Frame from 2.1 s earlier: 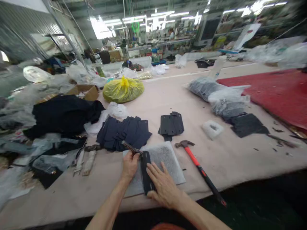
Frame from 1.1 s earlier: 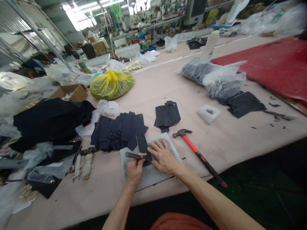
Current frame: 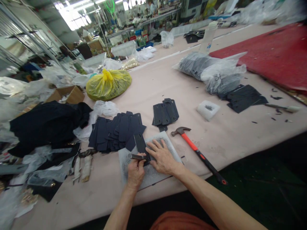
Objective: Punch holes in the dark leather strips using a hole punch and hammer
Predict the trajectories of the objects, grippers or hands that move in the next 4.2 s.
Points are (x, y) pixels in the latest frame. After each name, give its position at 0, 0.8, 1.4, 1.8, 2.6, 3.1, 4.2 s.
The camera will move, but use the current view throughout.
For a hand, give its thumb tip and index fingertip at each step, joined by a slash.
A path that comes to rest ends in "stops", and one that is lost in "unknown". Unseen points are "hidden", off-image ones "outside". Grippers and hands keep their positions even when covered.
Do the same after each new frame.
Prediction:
claw hammer with red and black handle: (199, 153) (192, 160) (159, 169) (175, 163) (194, 156) (190, 158) (190, 158)
left hand: (142, 159)/(145, 155) (143, 160)/(146, 158) (142, 161)/(145, 159) (143, 161)/(145, 160) (143, 160)/(145, 158) (141, 159)/(143, 155) (135, 162)/(137, 157)

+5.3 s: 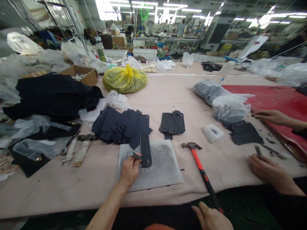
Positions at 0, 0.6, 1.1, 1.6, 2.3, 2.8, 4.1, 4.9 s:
metal hole punch: (137, 157) (135, 156) (135, 155) (134, 155) (123, 152) (125, 152) (136, 146) (138, 146)
dark leather strip: (146, 150) (144, 149) (166, 122) stops
dark leather strip: (139, 137) (139, 137) (139, 137) (138, 132) (144, 174) (143, 170) hidden (145, 168)
left hand: (138, 159)/(141, 156) (136, 159)/(140, 156) (136, 159)/(139, 156) (135, 159)/(139, 155) (131, 155)/(132, 154) (133, 155)/(135, 154) (142, 148)/(144, 146) (142, 148)/(145, 146)

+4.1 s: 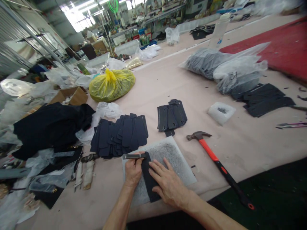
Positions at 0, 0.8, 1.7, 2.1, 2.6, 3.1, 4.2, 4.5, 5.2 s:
claw hammer with red and black handle: (217, 164) (217, 164) (216, 162) (210, 167) (176, 156) (195, 133) (212, 163) stops
metal hole punch: (134, 157) (137, 155) (142, 152) (143, 151) (143, 151) (143, 151) (144, 155) (130, 149) (132, 161)
left hand: (141, 157)/(143, 154) (142, 157)/(145, 153) (142, 157)/(144, 154) (143, 157)/(145, 154) (142, 157)/(144, 155) (142, 158)/(145, 156) (143, 157)/(146, 154) (136, 154)/(138, 153) (138, 164)/(141, 161)

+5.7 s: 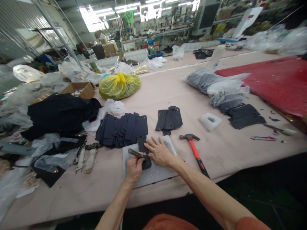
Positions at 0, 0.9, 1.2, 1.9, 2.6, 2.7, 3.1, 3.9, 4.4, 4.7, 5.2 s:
claw hammer with red and black handle: (199, 160) (199, 160) (199, 160) (199, 165) outside (251, 142) (196, 160) (194, 157) stops
metal hole punch: (137, 154) (137, 158) (141, 159) (144, 158) (146, 157) (146, 159) (146, 158) (121, 152) (130, 158) stops
left hand: (142, 158)/(145, 156) (144, 161)/(146, 158) (144, 162)/(147, 158) (144, 163)/(147, 160) (144, 163)/(147, 161) (144, 163)/(147, 161) (145, 163)/(147, 161) (132, 154)/(133, 153) (135, 160)/(138, 157) (133, 159)/(136, 156) (132, 159)/(136, 157)
right hand: (149, 155)/(145, 145) (153, 163)/(148, 152) (155, 162)/(150, 153) (192, 158)/(193, 161) (225, 141)/(204, 153) unknown

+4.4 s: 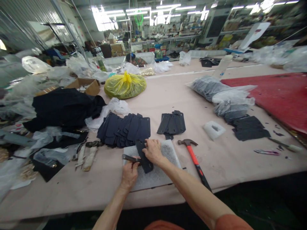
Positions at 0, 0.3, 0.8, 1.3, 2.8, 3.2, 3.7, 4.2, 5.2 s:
metal hole punch: (131, 158) (128, 158) (129, 159) (131, 159) (138, 148) (137, 147) (139, 148) (138, 148) (144, 148)
dark leather strip: (144, 157) (145, 157) (149, 152) (172, 119) stops
dark leather strip: hidden hidden hidden (143, 130) (145, 172) (148, 169) stops
left hand: (137, 161)/(140, 159) (135, 160)/(138, 158) (133, 160)/(137, 158) (135, 160)/(138, 158) (140, 151)/(143, 150) (141, 150)/(144, 149) (143, 150)/(145, 149) stops
right hand: (146, 149)/(145, 142) (144, 150)/(145, 143) (146, 140)/(145, 141) (147, 131)/(150, 129) (151, 171)/(145, 164) (150, 177)/(146, 161) (149, 173)/(146, 162) (150, 172)/(146, 161) (195, 166)/(196, 161)

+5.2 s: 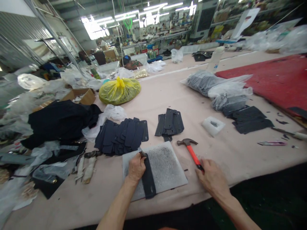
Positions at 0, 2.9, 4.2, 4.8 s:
claw hammer with red and black handle: (200, 166) (206, 165) stops
metal hole punch: (142, 154) hidden (134, 164) (136, 165)
dark leather strip: (148, 176) (148, 176) (145, 158) (145, 157)
right hand: (196, 167)/(197, 162) (147, 177)/(145, 163) (150, 173)/(146, 157) (152, 172)/(146, 155)

